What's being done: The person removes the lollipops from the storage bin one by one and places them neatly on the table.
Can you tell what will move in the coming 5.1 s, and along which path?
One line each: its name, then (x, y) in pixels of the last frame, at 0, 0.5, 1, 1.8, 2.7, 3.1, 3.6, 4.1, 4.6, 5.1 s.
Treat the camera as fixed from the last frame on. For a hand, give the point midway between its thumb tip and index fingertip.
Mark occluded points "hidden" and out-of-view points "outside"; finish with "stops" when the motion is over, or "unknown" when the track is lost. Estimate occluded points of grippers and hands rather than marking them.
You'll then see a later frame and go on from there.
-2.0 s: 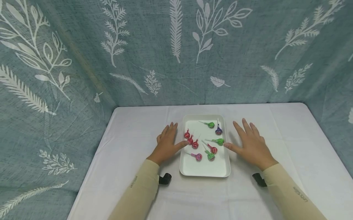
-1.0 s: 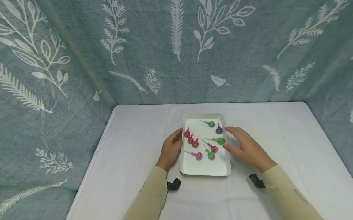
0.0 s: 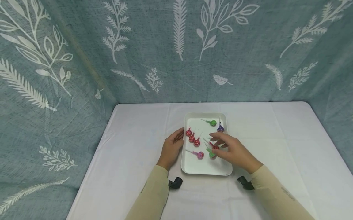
pink lollipop: (199, 155) (199, 155) (199, 155) (199, 155) (199, 154) (199, 152) (201, 150) (203, 147) (210, 141) (219, 135)
right hand: (203, 142) (197, 146) (192, 147) (191, 150) (192, 154) (192, 152) (193, 150) (195, 145) (202, 140) (211, 134)

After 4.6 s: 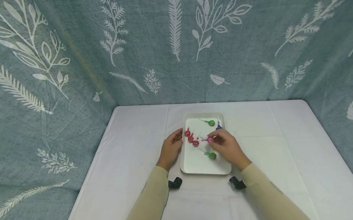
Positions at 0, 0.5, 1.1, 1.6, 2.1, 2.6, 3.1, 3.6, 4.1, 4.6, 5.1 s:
pink lollipop: (208, 140) (217, 134) (229, 129) (237, 127) (241, 123) (241, 119) (241, 116) stops
right hand: (201, 139) (209, 133) (221, 128) (228, 125) (233, 121) (234, 117) (233, 114) stops

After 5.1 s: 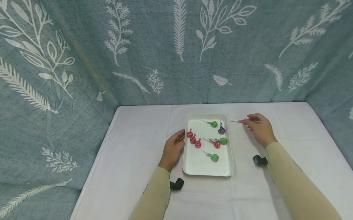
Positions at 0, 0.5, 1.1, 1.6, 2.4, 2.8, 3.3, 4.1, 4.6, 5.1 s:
green lollipop: (213, 124) (213, 124) (213, 124) (213, 124) (213, 124) (213, 124) (213, 124) (214, 120) (210, 123) (206, 121)
right hand: (237, 118) (237, 116) (230, 113) (221, 111) (210, 112) (205, 112) (202, 116) (205, 120) (201, 122) (198, 120)

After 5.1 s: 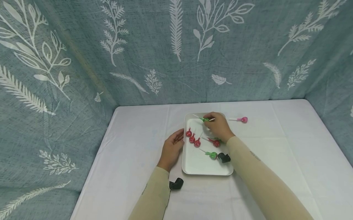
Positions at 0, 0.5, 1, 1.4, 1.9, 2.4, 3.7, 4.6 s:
green lollipop: (205, 120) (208, 117) (214, 114) (220, 113) (227, 114) (234, 111) (245, 115) (244, 121)
right hand: (197, 120) (198, 117) (206, 113) (212, 112) (219, 112) (226, 110) (236, 114) (237, 118)

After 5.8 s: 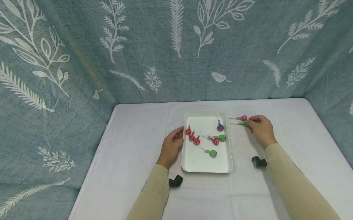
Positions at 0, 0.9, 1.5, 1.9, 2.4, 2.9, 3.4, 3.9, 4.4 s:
purple lollipop: (220, 126) (220, 126) (220, 126) (220, 126) hidden hidden hidden (211, 126) (209, 125)
right hand: (239, 119) (235, 115) (226, 115) (216, 116) (207, 119) (201, 121) (202, 121) (203, 125) (201, 124)

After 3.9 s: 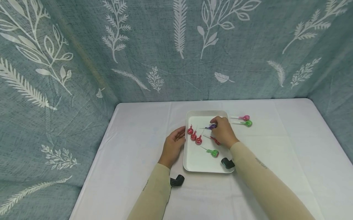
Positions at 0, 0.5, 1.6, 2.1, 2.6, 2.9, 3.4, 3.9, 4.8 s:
purple lollipop: (212, 126) (211, 125) (211, 122) (215, 120) (219, 119) (222, 119) (226, 121) (229, 122) (234, 125)
right hand: (204, 126) (202, 124) (203, 122) (207, 119) (212, 117) (215, 117) (218, 120) (221, 120) (226, 124)

